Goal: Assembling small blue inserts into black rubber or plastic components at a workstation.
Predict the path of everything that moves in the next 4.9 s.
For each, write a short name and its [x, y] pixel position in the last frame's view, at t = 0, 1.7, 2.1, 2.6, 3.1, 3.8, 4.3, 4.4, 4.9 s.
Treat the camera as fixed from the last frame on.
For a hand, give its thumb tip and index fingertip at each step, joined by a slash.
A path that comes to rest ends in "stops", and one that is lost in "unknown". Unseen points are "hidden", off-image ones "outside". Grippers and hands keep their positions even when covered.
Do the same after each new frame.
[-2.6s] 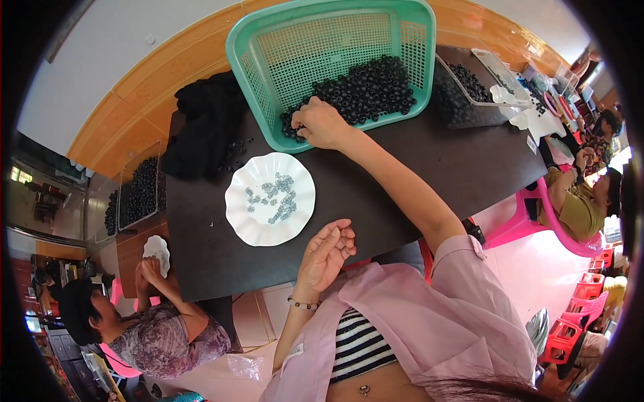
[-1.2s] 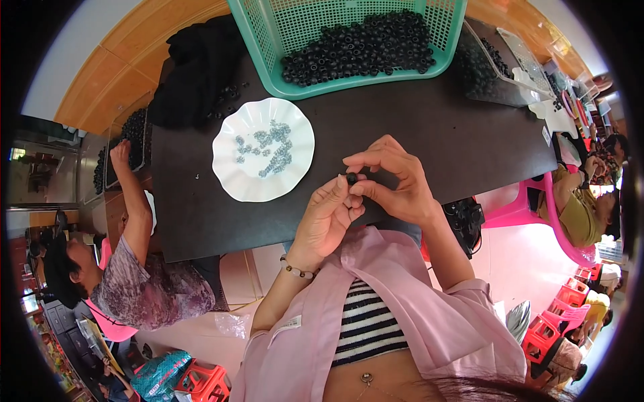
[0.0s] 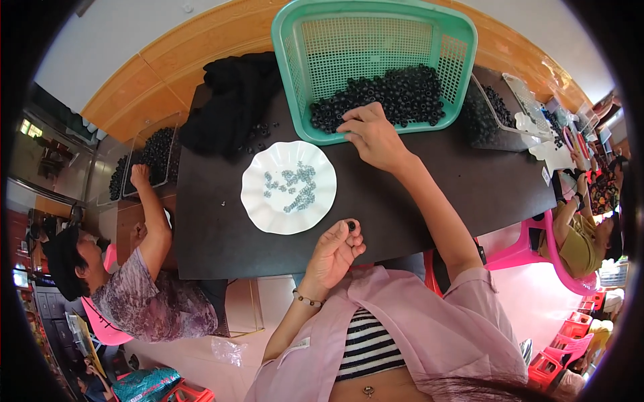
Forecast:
small black cap: hidden hidden [353, 116] [383, 160] [376, 163] hidden hidden hidden hidden
right hand: [353, 138]/[344, 131] [336, 126]/[333, 123] [343, 120]/[343, 117] [376, 162]/[376, 157] [385, 168]/[379, 156] [346, 169]/[337, 163] [306, 178]/[297, 179] [307, 177]/[299, 179] [322, 183]/[315, 182]

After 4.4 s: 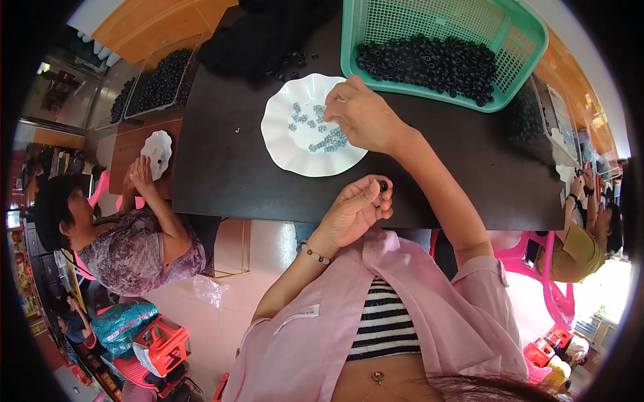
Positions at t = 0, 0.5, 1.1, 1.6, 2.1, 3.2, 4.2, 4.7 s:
small blue insert: hidden hidden hidden hidden hidden [338, 118] [401, 180] [394, 184]
right hand: [342, 119]/[333, 119] [358, 129]/[351, 126] [341, 125]/[338, 124] [337, 124]/[336, 124] [338, 119]/[337, 117] [347, 117]/[344, 114] [413, 183]/[415, 177] [403, 187]/[409, 178]

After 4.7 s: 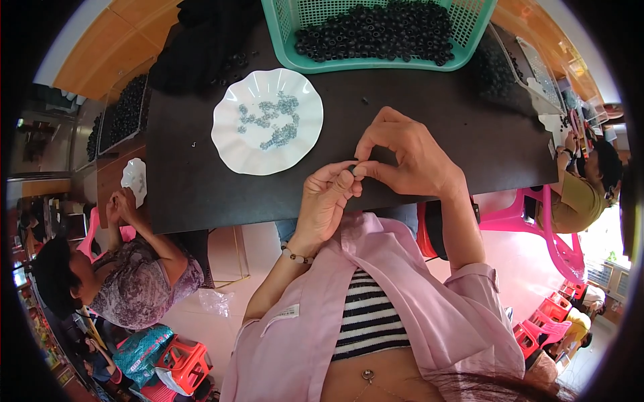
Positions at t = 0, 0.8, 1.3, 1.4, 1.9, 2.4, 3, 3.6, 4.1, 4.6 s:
black round housing: [351, 170] [345, 166] [349, 168] [347, 168] [360, 172] [362, 178] [362, 185] [363, 195] [351, 180] [353, 183]
small black cap: [365, 100] [365, 100] [378, 104] [384, 112] [381, 172] [373, 180] [371, 189] [370, 200] [367, 185] [361, 188]
left hand: [344, 174]/[355, 162] [335, 169]/[348, 162] [338, 169]/[352, 163] [336, 168]/[351, 163] [347, 172]/[363, 169] [348, 178]/[363, 173] [350, 185]/[362, 178] [347, 190]/[362, 192] [334, 176]/[351, 183] [336, 179]/[348, 186]
right hand: [365, 170]/[370, 160] [383, 96]/[387, 94] [380, 100]/[377, 99] [388, 112]/[381, 109] [385, 171]/[382, 162] [376, 184]/[375, 173] [375, 190]/[369, 176] [374, 207]/[354, 181] [368, 198]/[374, 184] [363, 195]/[369, 183]

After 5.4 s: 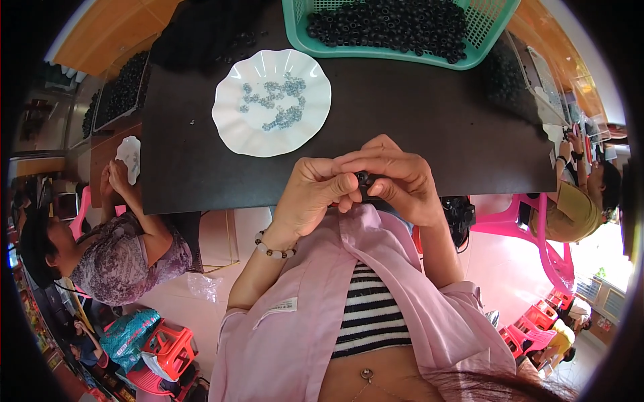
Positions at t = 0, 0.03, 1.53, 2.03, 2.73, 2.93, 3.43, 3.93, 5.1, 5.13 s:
black round housing: [361, 179] [361, 180] [368, 156] [528, 65] hidden hidden hidden hidden hidden hidden
small black cap: [369, 182] [369, 182] [368, 157] [528, 65] hidden hidden hidden hidden hidden hidden
black round housing: hidden hidden hidden hidden hidden hidden hidden [446, 60] [374, 151] [375, 151]
left hand: [353, 176]/[362, 181] [353, 176]/[363, 181] [350, 156]/[365, 161] [343, 155]/[356, 153] [339, 153]/[350, 150] [337, 151]/[348, 150] [332, 150]/[346, 147] [330, 149]/[343, 147] [359, 151]/[371, 145] [360, 152]/[371, 145]
right hand: [369, 195]/[350, 170] [368, 195]/[350, 171] [373, 164]/[361, 146] [532, 73]/[531, 63] [530, 66]/[532, 60] [534, 65]/[536, 61] [453, 71]/[451, 59] [447, 69]/[450, 59] [376, 161]/[375, 139] [376, 161]/[375, 140]

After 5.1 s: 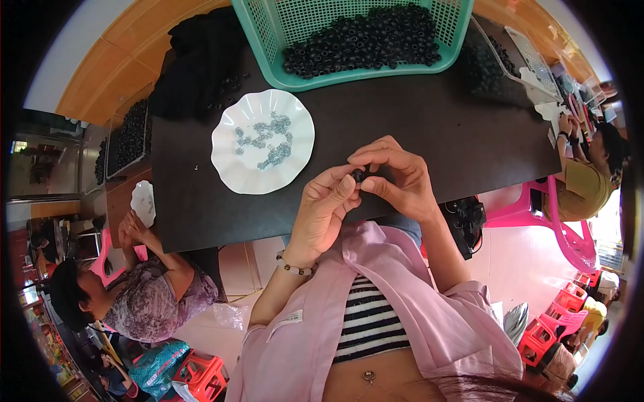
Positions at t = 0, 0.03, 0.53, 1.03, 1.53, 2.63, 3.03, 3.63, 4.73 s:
black round housing: [358, 175] [359, 175] [362, 177] [345, 182] [320, 194] [306, 189] [310, 189] [311, 189] [314, 183]
small blue insert: hidden hidden hidden hidden hidden [266, 141] [305, 187] [311, 188] [315, 183]
left hand: [343, 178]/[356, 170] [345, 179]/[355, 170] [336, 176]/[355, 173] [333, 182]/[350, 182] [309, 194]/[328, 193] [295, 190]/[312, 190] [299, 192]/[317, 183] [301, 191]/[315, 191] [306, 186]/[320, 181]
right hand: [361, 184]/[357, 165] [361, 184]/[356, 165] [367, 181]/[360, 168] [354, 191]/[350, 171] [323, 139]/[314, 134] [276, 139]/[279, 134] [311, 182]/[306, 182] [318, 186]/[310, 181] [325, 85]/[316, 78]

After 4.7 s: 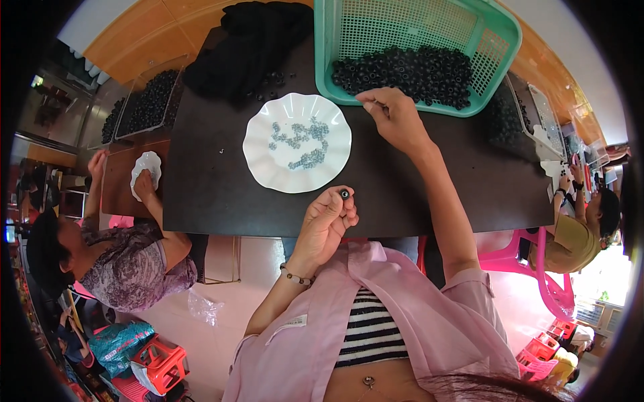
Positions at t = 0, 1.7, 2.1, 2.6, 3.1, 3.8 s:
black round housing: [344, 194] [341, 194] [341, 195] [341, 194] [353, 196] [367, 201]
small blue insert: [345, 194] [342, 194] [342, 195] [341, 194] [353, 196] [368, 202]
small black cap: hidden [372, 72] [381, 92] [393, 122] [404, 157] [395, 204]
small black component: hidden [373, 75] [379, 88] [386, 106] [394, 126] [394, 126]
left hand: [337, 194]/[349, 193] [334, 194]/[348, 193] [333, 195]/[348, 194] [332, 196]/[346, 194] [342, 193]/[358, 194] [357, 197]/[373, 201]
right hand: [369, 106]/[362, 97] [363, 73]/[363, 71] [389, 122]/[384, 121] [386, 145]/[386, 138] [410, 156]/[401, 149] [408, 197]/[398, 198]

